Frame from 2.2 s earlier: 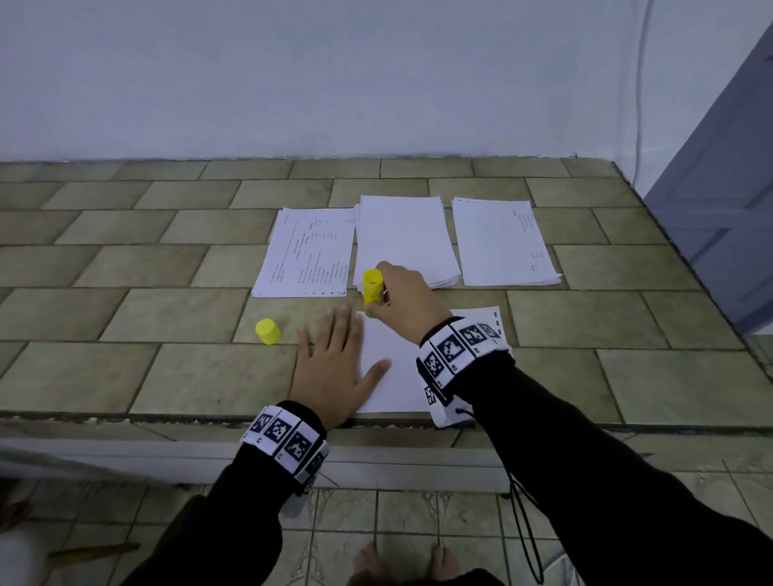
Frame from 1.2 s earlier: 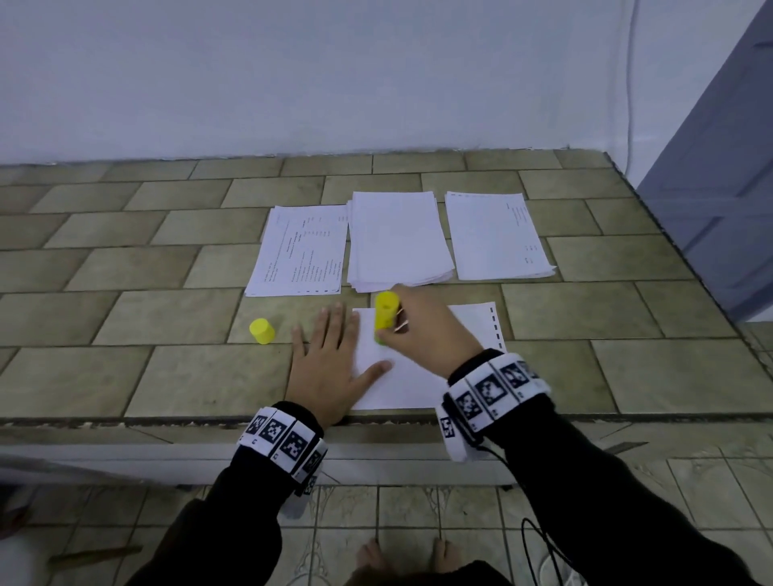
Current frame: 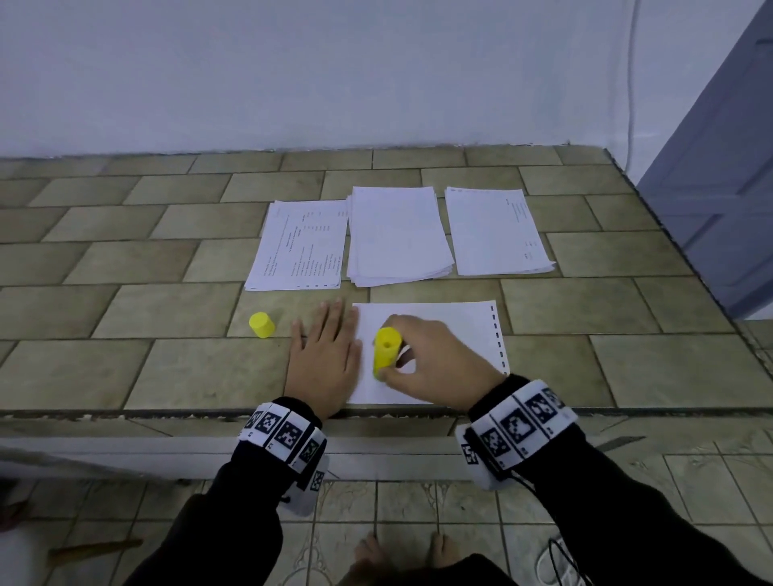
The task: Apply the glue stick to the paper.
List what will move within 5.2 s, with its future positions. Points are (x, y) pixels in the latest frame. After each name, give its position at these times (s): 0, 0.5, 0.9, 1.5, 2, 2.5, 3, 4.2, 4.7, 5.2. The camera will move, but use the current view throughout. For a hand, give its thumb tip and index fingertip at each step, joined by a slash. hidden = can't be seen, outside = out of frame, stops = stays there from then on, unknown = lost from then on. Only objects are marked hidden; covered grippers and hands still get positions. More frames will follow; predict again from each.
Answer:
yellow glue stick: (385, 352) (418, 359) (510, 358) (374, 363) (369, 307) (415, 330) (419, 329) (482, 313) (497, 287) (542, 281)
left hand: (358, 339)/(354, 304) (358, 340)/(353, 304) (359, 341)/(354, 304) (360, 340)/(356, 305) (356, 339)/(355, 304) (392, 358)/(354, 304) stops
right hand: (379, 361)/(385, 354) (412, 375)/(411, 360) (504, 375)/(500, 366) (370, 381)/(370, 365) (371, 324)/(371, 309) (411, 345)/(413, 330) (417, 346)/(419, 338) (476, 332)/(474, 325) (487, 295)/(491, 271) (533, 289)/(549, 270)

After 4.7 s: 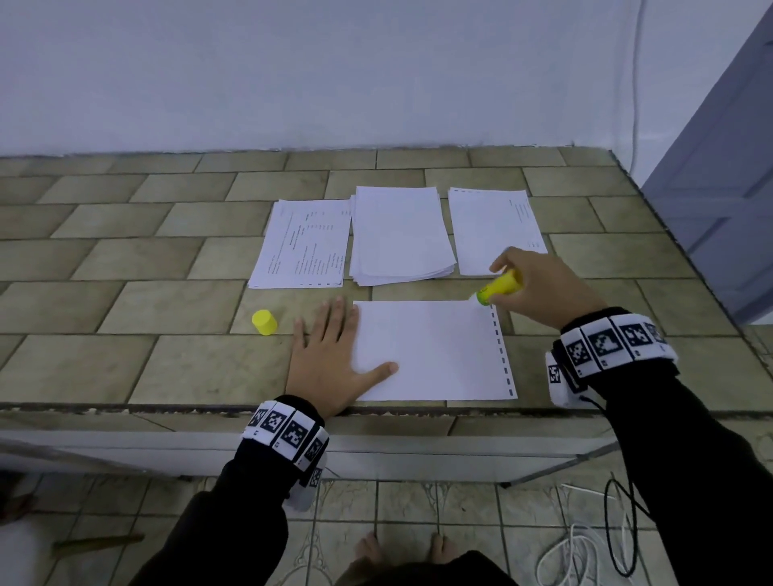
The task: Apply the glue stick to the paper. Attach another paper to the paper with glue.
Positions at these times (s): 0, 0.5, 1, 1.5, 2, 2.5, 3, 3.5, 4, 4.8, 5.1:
yellow glue stick: (498, 288) (543, 281) (557, 268) stops
sheet with a few printed lines: (496, 228) (496, 228) (496, 228) (496, 228) (491, 228) (434, 249) (421, 314) (423, 335) (425, 346) stops
left hand: (393, 362)/(353, 303) (393, 361)/(354, 302) (377, 344)/(355, 298) (385, 357)/(349, 303) (382, 352)/(348, 301) (333, 319)/(333, 295) (351, 331)/(361, 303) (357, 334)/(367, 322) (362, 352)/(367, 336) (363, 357)/(366, 339) (363, 361)/(367, 340)
right hand: (488, 295)/(493, 271) (535, 290)/(551, 271) (545, 261)/(585, 246) (476, 261)/(495, 254) (490, 250)/(503, 242) (458, 264)/(455, 240) (478, 342)/(467, 315) (491, 348)/(485, 325) (489, 359)/(481, 332) stops

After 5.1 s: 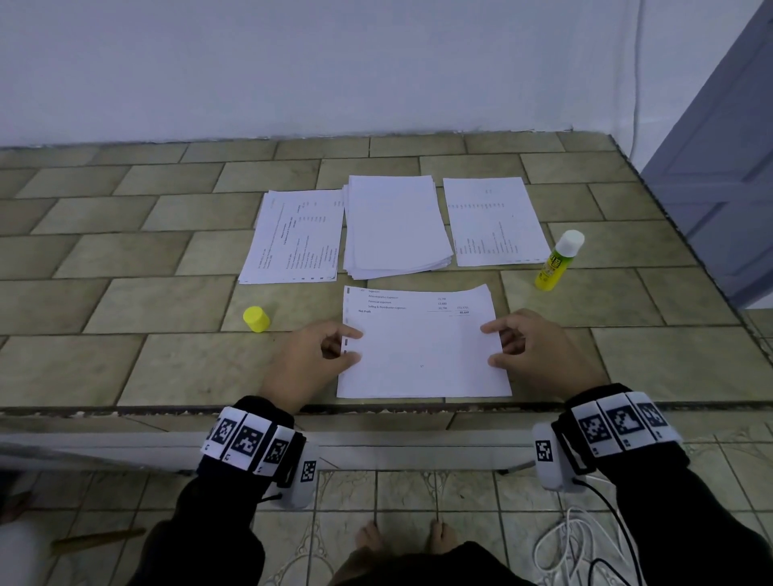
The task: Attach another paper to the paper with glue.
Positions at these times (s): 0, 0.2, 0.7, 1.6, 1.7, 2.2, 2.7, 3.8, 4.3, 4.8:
sheet with a few printed lines: (423, 342) (423, 342) (425, 344) (422, 345) (422, 345) (422, 345) (422, 345) (425, 345) (428, 284) (399, 214)
left hand: (359, 357)/(362, 336) (358, 355)/(360, 336) (372, 326)/(361, 294) (370, 334)/(359, 307) (370, 333)/(360, 305) (370, 333)/(359, 306) (371, 333)/(360, 306) (386, 334)/(352, 296) (385, 334)/(330, 292) (384, 333)/(338, 289)
right hand: (489, 358)/(481, 329) (489, 358)/(480, 329) (491, 352)/(479, 326) (464, 311)/(473, 287) (460, 309)/(477, 284) (399, 351)/(411, 309) (421, 331)/(436, 290) (477, 292)/(473, 288) (501, 230)/(491, 232) (445, 227)/(443, 212)

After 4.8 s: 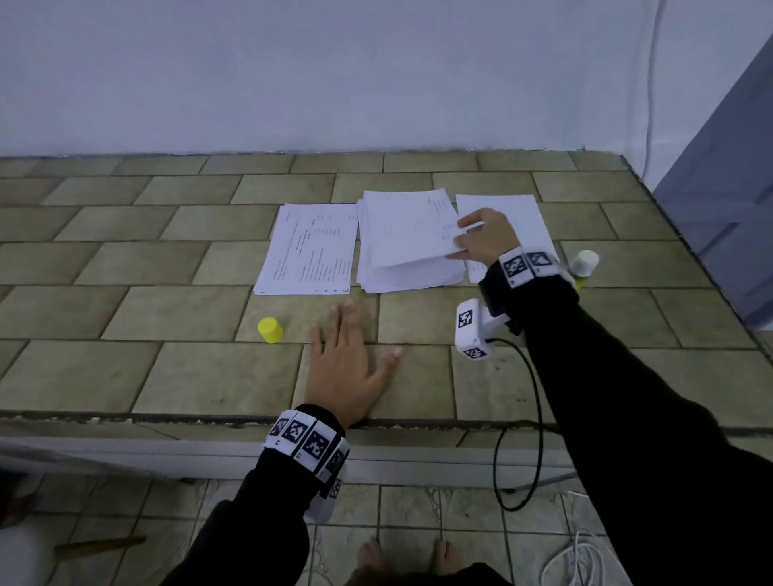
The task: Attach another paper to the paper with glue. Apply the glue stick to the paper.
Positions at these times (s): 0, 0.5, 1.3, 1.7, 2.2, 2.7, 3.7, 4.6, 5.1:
yellow glue stick: (579, 273) (579, 273) (579, 273) (576, 280) (575, 280) (575, 281) (443, 288) (365, 286) (464, 288)
sheet printed with a heading and table: (308, 249) (308, 249) (308, 249) (309, 247) (315, 211) (447, 313) (427, 359) stops
left hand: (397, 348)/(351, 303) (397, 348)/(358, 305) (334, 266)/(297, 251) (334, 280)/(314, 264) (288, 217)/(279, 242) (398, 363)/(406, 339) (384, 360)/(362, 309) stops
right hand: (458, 243)/(457, 229) (444, 270)/(446, 258) (552, 258)/(605, 246) (561, 270)/(571, 271) (559, 270)/(573, 268) (557, 279)/(573, 267) (431, 290)/(439, 270) (361, 298)/(369, 284) (452, 295)/(462, 286)

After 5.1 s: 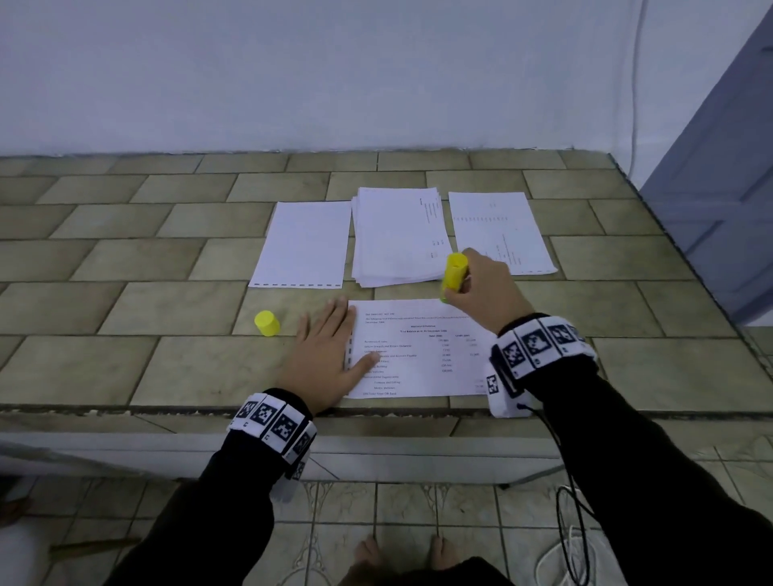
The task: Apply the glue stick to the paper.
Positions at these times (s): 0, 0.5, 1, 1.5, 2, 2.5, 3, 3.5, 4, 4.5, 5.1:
yellow glue stick: (454, 275) (408, 299) (388, 318) (497, 312) (361, 363) (482, 353) (434, 351) (363, 338) (381, 284) (435, 352) (434, 288)
left hand: (376, 352)/(351, 304) (385, 363)/(351, 302) (385, 364)/(352, 305) (358, 339)/(352, 305) (353, 349)/(351, 306) (354, 339)/(352, 306) (354, 338)/(352, 305) (354, 341)/(355, 307) (353, 338)/(353, 305) (384, 357)/(353, 304) (385, 360)/(352, 304)
right hand: (444, 288)/(454, 279) (404, 313)/(414, 308) (383, 330)/(390, 326) (488, 317)/(501, 322) (357, 378)/(358, 361) (468, 371)/(476, 365) (427, 367)/(433, 354) (361, 355)/(361, 342) (377, 302)/(384, 291) (425, 370)/(427, 354) (431, 305)/(438, 297)

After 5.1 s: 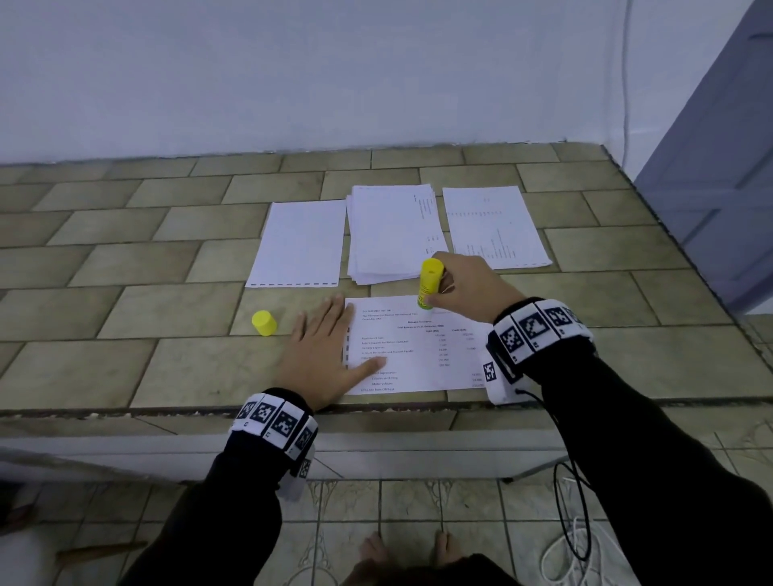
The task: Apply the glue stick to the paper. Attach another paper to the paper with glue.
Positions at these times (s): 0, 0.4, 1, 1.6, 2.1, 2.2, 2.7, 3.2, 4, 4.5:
yellow glue stick: (429, 283) (474, 325) (479, 276) (523, 282) (552, 267) stops
sheet printed with a list and number column: (494, 227) (494, 227) (494, 227) (494, 227) (494, 227) (494, 227) (491, 225) (487, 225) (416, 303) (420, 326)
paper stack with printed paragraphs: hidden hidden hidden hidden hidden hidden hidden (466, 252) (486, 228) (486, 228)
left hand: (382, 356)/(349, 302) (381, 356)/(348, 301) (382, 357)/(348, 301) (381, 356)/(347, 300) (377, 352)/(348, 300) (377, 351)/(349, 300) (373, 347)/(349, 299) (373, 342)/(349, 297) (355, 328)/(362, 298) (353, 328)/(364, 318)
right hand: (427, 301)/(433, 292) (464, 340)/(465, 325) (472, 293)/(477, 284) (525, 296)/(530, 278) (538, 263)/(574, 246) (545, 243)/(575, 225) (463, 258)/(480, 249) (489, 232)/(492, 230) (466, 332)/(455, 305) (484, 328)/(485, 302)

